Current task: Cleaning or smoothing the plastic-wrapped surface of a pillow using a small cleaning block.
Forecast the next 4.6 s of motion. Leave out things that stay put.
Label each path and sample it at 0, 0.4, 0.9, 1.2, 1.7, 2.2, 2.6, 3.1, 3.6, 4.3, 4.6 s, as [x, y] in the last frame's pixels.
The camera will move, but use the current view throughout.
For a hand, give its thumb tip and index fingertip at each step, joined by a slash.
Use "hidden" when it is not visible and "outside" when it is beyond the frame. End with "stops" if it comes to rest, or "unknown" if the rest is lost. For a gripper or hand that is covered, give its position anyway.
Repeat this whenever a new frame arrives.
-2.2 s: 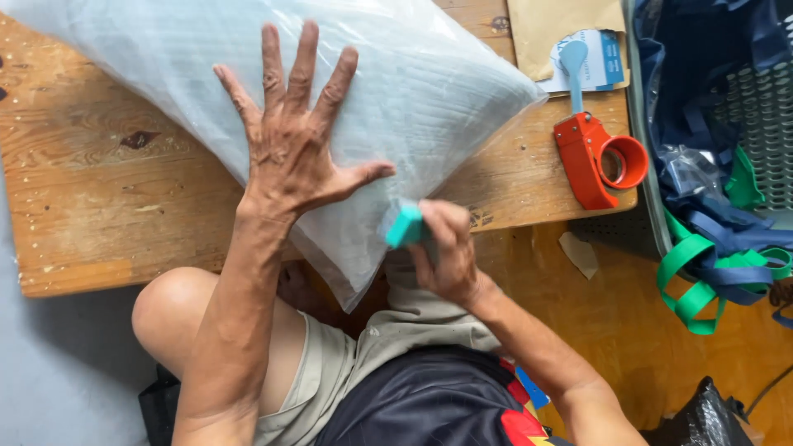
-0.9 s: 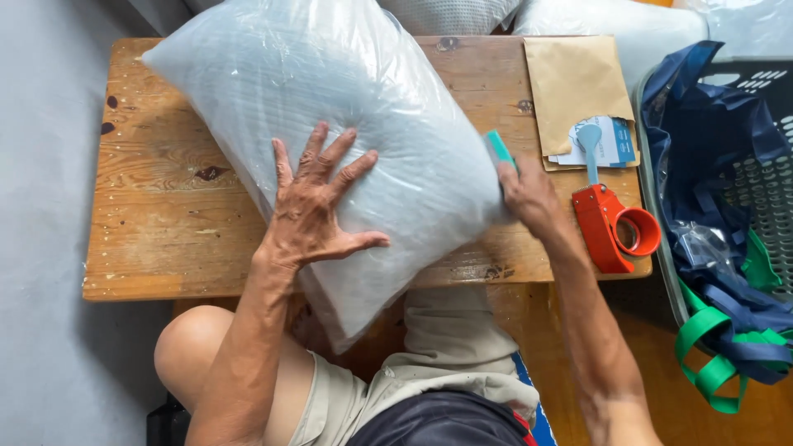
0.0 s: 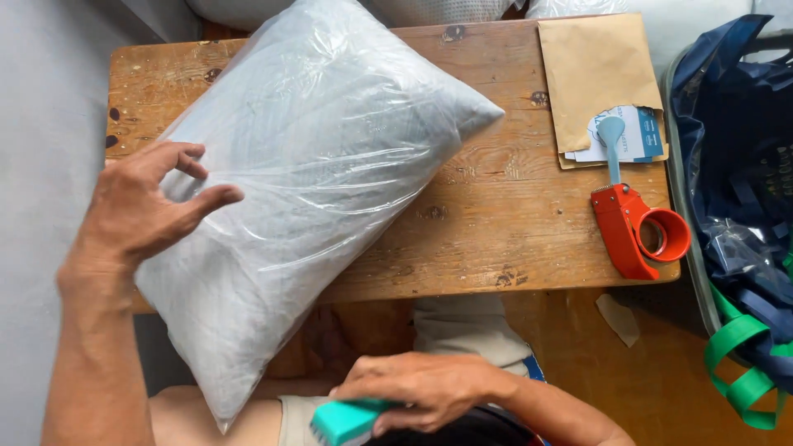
plastic-wrapped white pillow: [297, 186] [288, 180] [272, 189] [288, 189] [284, 197] [303, 225] [336, 276] [288, 248] [288, 259] [266, 251] [257, 227]
teal cleaning block: [349, 420] [473, 18] [483, 102] [431, 175] [304, 366] [391, 266] [491, 275] [377, 219] [408, 278] [482, 218] [457, 277]
left hand: [247, 210]/[220, 177] [317, 203]/[276, 118] [296, 182]/[262, 116] [289, 174]/[261, 113] [282, 188]/[254, 115] [164, 206]/[159, 184] [199, 222]/[241, 222] [170, 273]/[202, 264] [177, 285]/[192, 263] [258, 232]/[183, 167] [274, 218]/[219, 128]
right hand: [382, 418]/[341, 388] [470, 34]/outside [469, 134]/[463, 98] [413, 200]/[439, 168] [314, 382]/[301, 352] [407, 268]/[385, 246] [503, 306]/[468, 227] [392, 239]/[385, 197] [401, 301]/[405, 267] [477, 239]/[493, 208] [455, 290]/[475, 259]

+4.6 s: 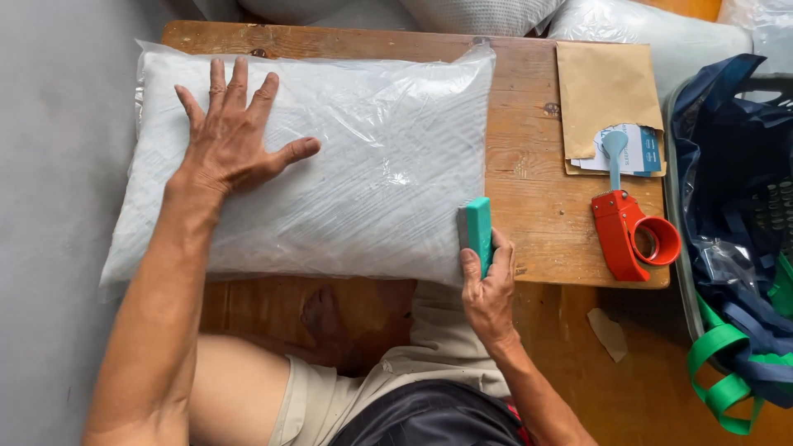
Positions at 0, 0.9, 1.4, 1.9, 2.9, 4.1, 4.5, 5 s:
teal cleaning block: [476, 235] [415, 57] [427, 22] [506, 35] [499, 67] [420, 203] [473, 70] [441, 56]
left hand: [323, 156]/[281, 78] [410, 207]/[362, 116] [411, 207]/[361, 117] [411, 208]/[360, 117] [401, 200]/[358, 116] [364, 152]/[353, 108] [380, 156]/[351, 106] [383, 154]/[351, 104]
right hand: [474, 244]/[493, 222] [427, 77]/[436, 35] [438, 37]/[435, 23] [503, 54]/[519, 22] [494, 95]/[508, 54] [436, 220]/[415, 189] [469, 82]/[480, 62] [442, 57]/[437, 58]

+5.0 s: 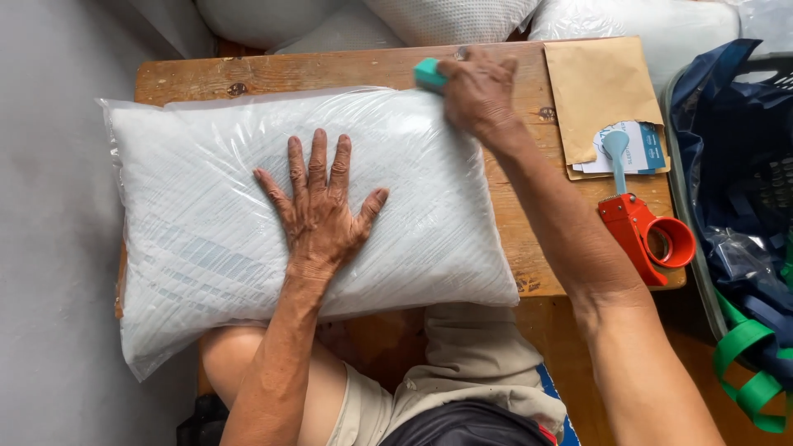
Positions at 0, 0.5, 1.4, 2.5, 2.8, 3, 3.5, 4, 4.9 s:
plastic-wrapped white pillow: [310, 208] [305, 217] [295, 231] [304, 224] [297, 226] [304, 222] [312, 217] [317, 216] [298, 210]
teal cleaning block: [434, 76] [473, 192] [415, 285] [435, 193] [479, 316] [503, 358] [451, 138] [416, 197] [404, 48]
left hand: [384, 193]/[345, 141] [389, 195]/[348, 141] [355, 173]/[347, 141] [367, 174]/[350, 134] [369, 176]/[351, 137] [370, 176]/[351, 135] [365, 170]/[350, 133] [357, 163]/[354, 130] [377, 179]/[350, 130]
right hand: [435, 78]/[430, 77] [483, 209]/[474, 176] [437, 279]/[406, 268] [456, 222]/[434, 195] [498, 304]/[465, 294] [537, 347]/[491, 326] [465, 156]/[460, 124] [426, 217]/[400, 198] [419, 63]/[417, 53]

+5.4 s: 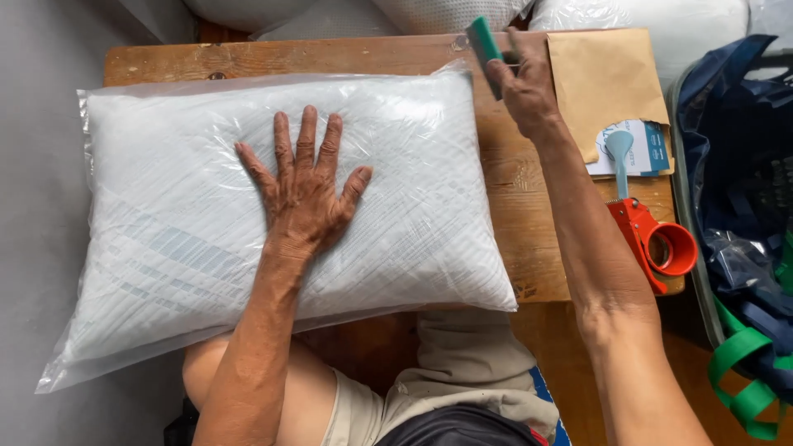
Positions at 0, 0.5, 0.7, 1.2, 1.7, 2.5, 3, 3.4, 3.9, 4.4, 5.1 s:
plastic-wrapped white pillow: [283, 204] [304, 197] [314, 199] [333, 187] [317, 194] [306, 208] [303, 209] [297, 208] [295, 212] [289, 197] [294, 199]
teal cleaning block: [487, 52] [487, 326] [527, 316] [513, 65] [507, 278] [449, 315] [435, 294] [473, 303] [441, 243] [368, 135] [465, 54]
left hand: [366, 172]/[335, 119] [379, 169]/[345, 117] [382, 158]/[347, 111] [383, 153]/[351, 112] [379, 151]/[349, 112] [363, 154]/[335, 118] [372, 155]/[345, 116] [372, 160]/[341, 117] [367, 167]/[335, 119] [382, 181]/[338, 127] [384, 194]/[337, 133]
right hand: [492, 67]/[507, 33] [509, 330]/[489, 303] [545, 330]/[519, 299] [510, 84]/[519, 53] [520, 297]/[511, 258] [422, 334]/[448, 316] [430, 310]/[460, 288] [473, 309]/[513, 281] [460, 251]/[471, 216] [393, 141]/[384, 104] [460, 50]/[475, 65]

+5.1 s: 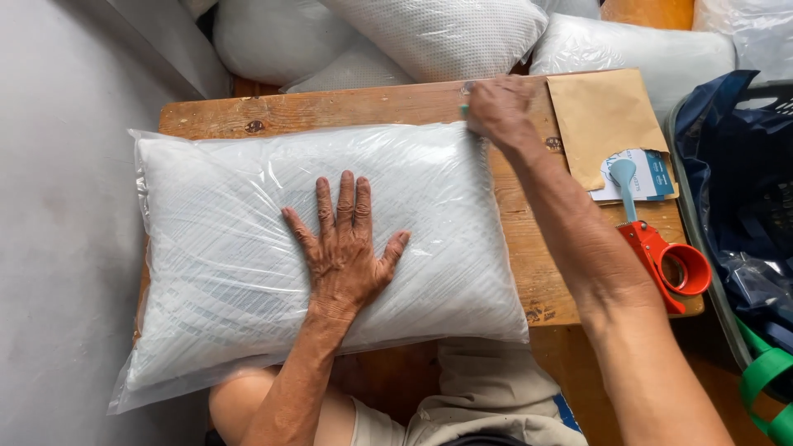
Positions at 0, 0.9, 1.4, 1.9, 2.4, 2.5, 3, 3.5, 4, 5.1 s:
plastic-wrapped white pillow: [322, 242] [335, 250] [354, 277] [360, 272] [379, 253] [378, 254] [384, 254] [383, 242] [390, 249] [361, 251]
teal cleaning block: [468, 105] [513, 194] [396, 110] [454, 121] [407, 225] [462, 120] [487, 233] [472, 321] [526, 201] [344, 208]
left hand: [403, 234]/[359, 182] [250, 370]/[263, 357] [405, 396]/[322, 335] [388, 392]/[311, 317] [390, 385]/[317, 308] [386, 405]/[316, 308] [389, 384]/[311, 303] [385, 382]/[309, 300] [408, 382]/[322, 312] [454, 387]/[378, 341]
right hand: [463, 102]/[478, 115] [516, 209]/[526, 174] [412, 135]/[406, 99] [454, 143]/[453, 109] [427, 260]/[406, 232] [462, 155]/[459, 125] [490, 276]/[485, 242] [478, 331]/[478, 297] [520, 229]/[524, 186] [372, 236]/[346, 223]

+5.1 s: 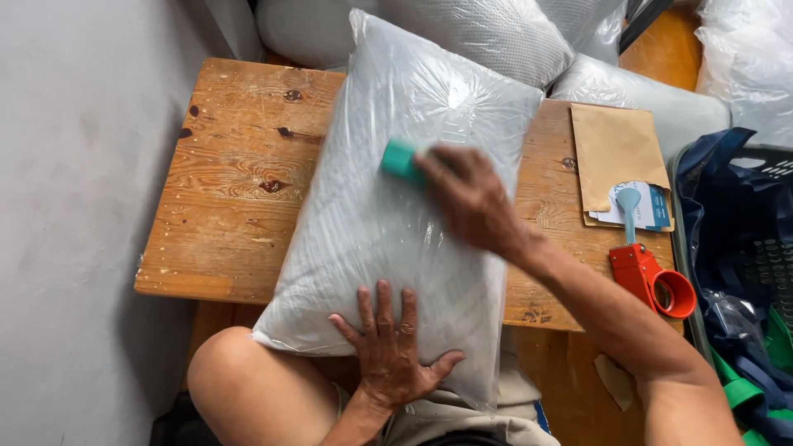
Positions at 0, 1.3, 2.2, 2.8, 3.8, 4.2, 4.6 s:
plastic-wrapped white pillow: [403, 211] [403, 224] [407, 224] [403, 227] [449, 182] [472, 181] [449, 182]
teal cleaning block: [404, 162] [336, 119] [281, 176] [356, 185] [507, 220] [504, 125] [423, 281]
left hand: [464, 352]/[406, 293] [470, 349]/[422, 291] [475, 354]/[430, 297] [470, 358]/[422, 302] [503, 305]/[461, 246] [485, 191]/[439, 160] [448, 124]/[448, 138]
right hand: [420, 195]/[406, 174] [361, 112]/[361, 109] [282, 203]/[319, 197] [389, 206]/[358, 195] [516, 242]/[525, 204] [519, 148]/[518, 111] [444, 295]/[429, 261]

